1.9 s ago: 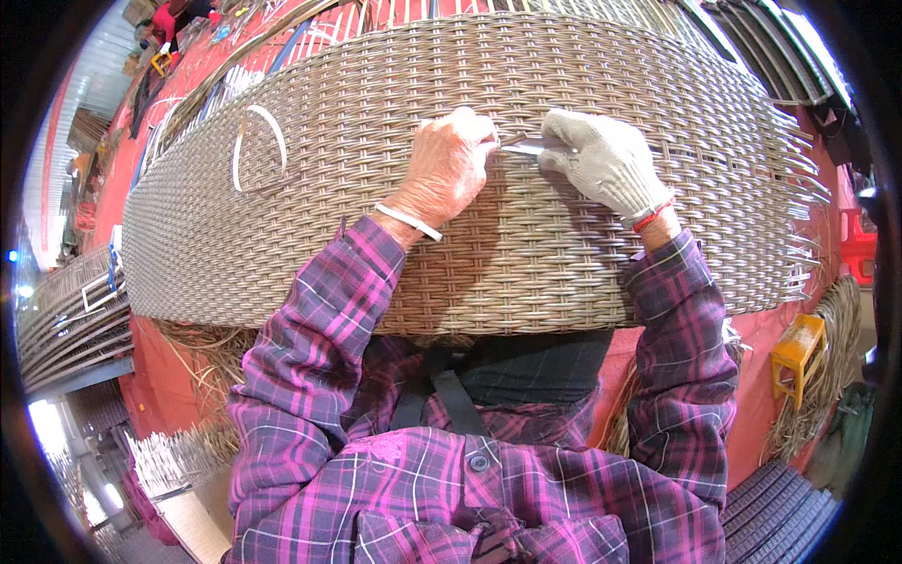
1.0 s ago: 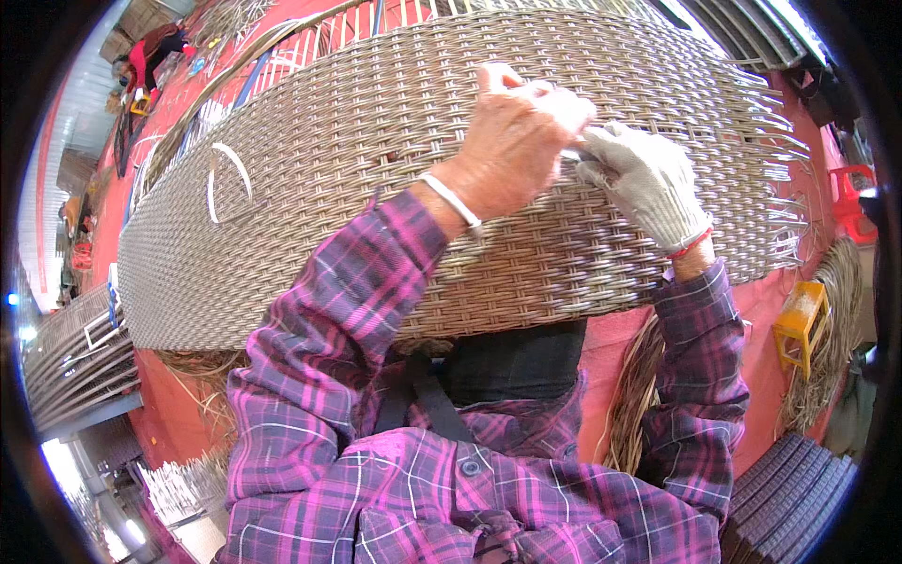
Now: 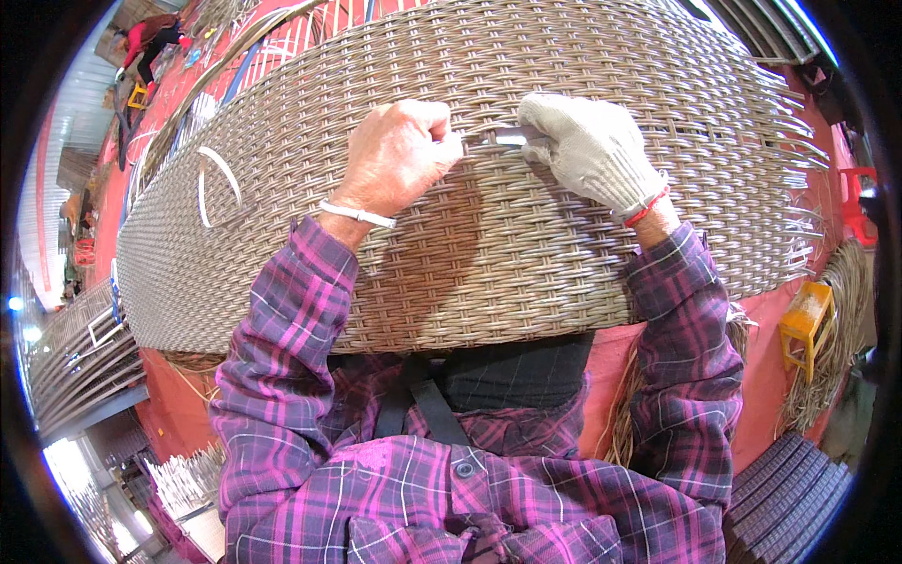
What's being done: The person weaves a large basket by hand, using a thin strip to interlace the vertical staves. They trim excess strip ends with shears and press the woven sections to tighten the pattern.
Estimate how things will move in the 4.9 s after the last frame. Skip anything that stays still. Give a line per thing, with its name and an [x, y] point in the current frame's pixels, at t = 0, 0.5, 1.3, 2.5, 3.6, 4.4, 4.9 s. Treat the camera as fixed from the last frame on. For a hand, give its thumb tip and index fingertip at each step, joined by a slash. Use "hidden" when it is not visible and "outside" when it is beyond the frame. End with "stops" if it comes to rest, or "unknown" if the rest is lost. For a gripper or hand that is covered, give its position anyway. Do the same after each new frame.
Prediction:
flat metal weaving tool: [521, 138] [514, 139] [520, 137] [564, 142] [539, 88] [716, 185] [705, 180]
long thin brown rattan strip: [472, 134] [483, 132] [482, 132] [525, 139] [237, 214] [570, 140] [572, 141]
left hand: [455, 136]/[428, 147] [473, 138]/[444, 142] [465, 137]/[437, 150] [509, 138]/[520, 123] [261, 238]/[258, 218] [238, 236]/[235, 239] [223, 192]/[230, 192]
right hand: [530, 138]/[532, 123] [525, 142]/[525, 126] [548, 143]/[538, 121] [573, 155]/[572, 129] [522, 136]/[518, 134] [744, 200]/[749, 200] [721, 197]/[733, 199]

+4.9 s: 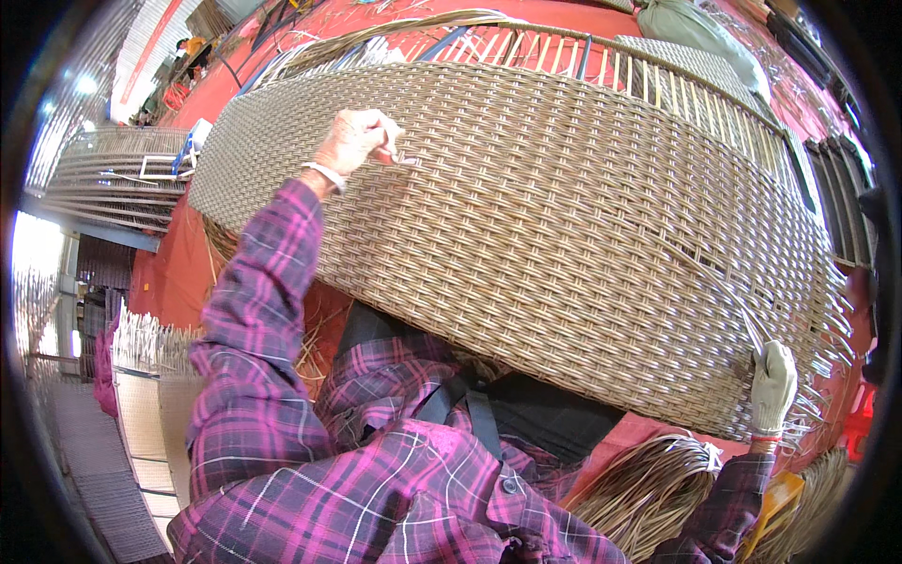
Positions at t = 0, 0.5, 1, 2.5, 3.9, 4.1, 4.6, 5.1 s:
flat metal weaving tool: [754, 336] [767, 354] [796, 391] [783, 409] hidden hidden [698, 220] [764, 281]
long thin brown rattan strip: [691, 262] [697, 268] [707, 278] [717, 325] [852, 298] [746, 268] [664, 202] [688, 182]
left hand: [394, 130]/[399, 134] [393, 168]/[380, 174] [376, 179]/[373, 170] [282, 234]/[289, 249] [691, 201]/[684, 204] [551, 190]/[531, 205] [652, 270]/[657, 257] [702, 222]/[698, 226]
right hand: [760, 354]/[767, 358] [786, 367]/[787, 366] [800, 408]/[803, 395] [779, 431]/[783, 425] unknown

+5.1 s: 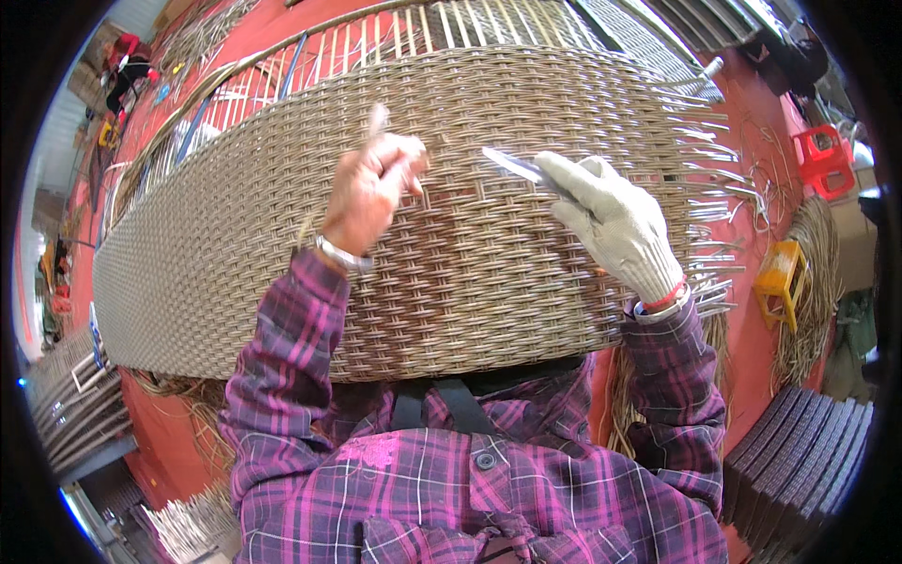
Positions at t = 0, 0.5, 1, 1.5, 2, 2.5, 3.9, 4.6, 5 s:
flat metal weaving tool: [524, 171] [456, 200] [438, 201] [407, 205] [413, 200] [416, 202] [493, 190] [460, 194] [461, 194]
long thin brown rattan strip: [375, 134] [271, 209] [269, 223] [265, 207] [272, 227] [271, 243] [313, 202] [329, 188] [325, 201]
left hand: [415, 160]/[415, 164] [351, 166]/[354, 156] [364, 200]/[362, 198] [377, 206]/[361, 209] [382, 201]/[366, 205] [363, 218]/[367, 208] [414, 198]/[405, 206] [441, 190]/[426, 189] [427, 192]/[423, 184]
right hand: [553, 202]/[541, 152] [495, 198]/[491, 184] [449, 205]/[447, 189] [418, 203]/[421, 193] [412, 208]/[421, 189] [419, 208]/[429, 191] [530, 179]/[534, 187] [459, 187]/[476, 177] [463, 182]/[480, 176]

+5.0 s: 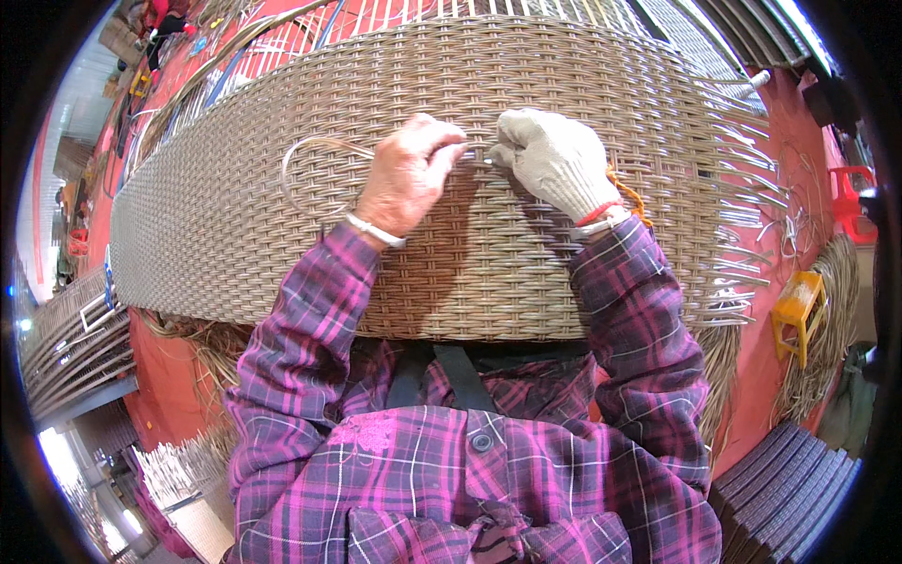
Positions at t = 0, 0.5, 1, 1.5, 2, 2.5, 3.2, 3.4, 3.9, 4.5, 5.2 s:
flat metal weaving tool: [492, 159] [602, 148] [556, 155] [566, 160] [538, 160] [537, 160] [598, 152] [645, 163] [631, 168] [600, 161] [584, 161]
long thin brown rattan strip: [352, 149] [577, 152] [507, 147] [507, 151] [518, 146] [526, 152] [562, 156] [620, 164] [561, 210] [555, 149] [571, 147]
left hand: [457, 153]/[454, 145] [552, 152]/[558, 146] [486, 157]/[486, 159] [486, 157]/[477, 167] [506, 153]/[480, 155] [520, 153]/[498, 154] [522, 157]/[523, 138] [592, 162]/[600, 146] [557, 202]/[568, 199] [539, 150]/[528, 158] [555, 151]/[531, 151]
right hand: [495, 147]/[513, 145] [637, 158]/[653, 158] [605, 146]/[606, 151] [599, 155]/[603, 159] [539, 154]/[563, 148] [543, 151]/[554, 146] [624, 155]/[641, 160] [678, 180]/[692, 179] [661, 169]/[670, 171] [610, 167]/[625, 158] [591, 152]/[615, 153]

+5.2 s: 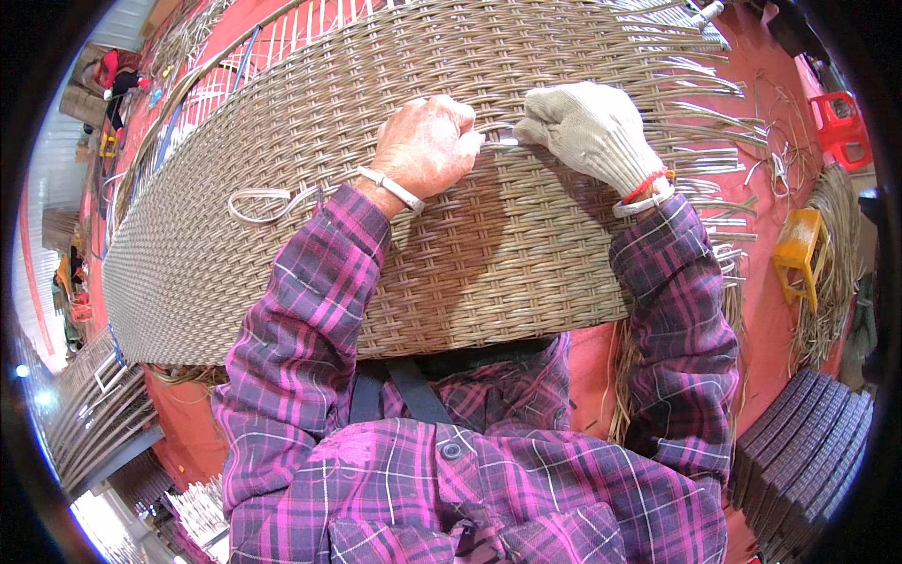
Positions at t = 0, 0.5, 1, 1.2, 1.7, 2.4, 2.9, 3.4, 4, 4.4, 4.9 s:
flat metal weaving tool: [507, 140] [521, 132] [528, 133] [519, 138] [598, 93] [595, 128] [555, 130] [557, 131] [589, 134] [573, 135] [581, 136]
long thin brown rattan strip: [490, 128] [504, 131] [502, 142] [507, 141] [601, 113] [533, 114] [539, 120] [546, 117] [560, 136] [545, 134] [565, 129]
left hand: [473, 137]/[447, 144] [493, 142]/[478, 140] [485, 152]/[487, 141] [491, 145]/[493, 128] [558, 132]/[564, 107] [515, 126]/[510, 132] [522, 122]/[494, 125] [535, 119]/[510, 128] [555, 131]/[535, 140] [535, 138]/[531, 131] [556, 124]/[552, 118]
right hand: [511, 129]/[543, 122] [528, 133]/[554, 126] [525, 137]/[548, 130] [523, 129]/[549, 125] [648, 107]/[661, 107] [625, 122]/[640, 117] [558, 120]/[580, 112] [558, 119]/[577, 109] [600, 125]/[612, 120] [581, 127]/[593, 119] [586, 123]/[605, 119]

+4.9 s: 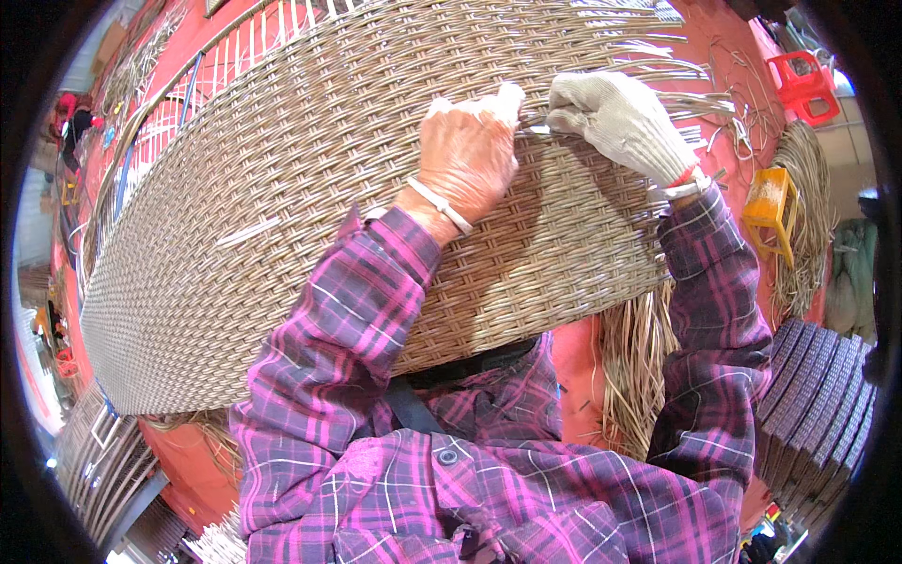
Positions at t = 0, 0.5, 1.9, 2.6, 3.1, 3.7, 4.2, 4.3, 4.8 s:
flat metal weaving tool: [541, 130] [554, 127] [628, 116] [578, 109] [576, 106] [632, 115] [647, 107] [645, 109] [693, 132]
long thin brown rattan strip: [524, 124] [512, 126] [599, 121] [541, 107] [554, 105] [588, 112] [630, 85] [629, 85] [633, 120]
left hand: [514, 120]/[509, 115] [490, 150]/[492, 148] [581, 113]/[575, 116] [518, 111]/[487, 110] [546, 104]/[515, 107] [570, 116]/[582, 101] [593, 91]/[602, 93] [601, 90]/[610, 91] [742, 166]/[751, 146]
right hand: [545, 116]/[564, 109] [553, 145]/[565, 114] [660, 120]/[653, 112] [592, 119]/[593, 99] [591, 113]/[594, 94] [648, 129]/[654, 111] [636, 149]/[633, 137] [640, 148]/[635, 135] [646, 200]/[644, 169]

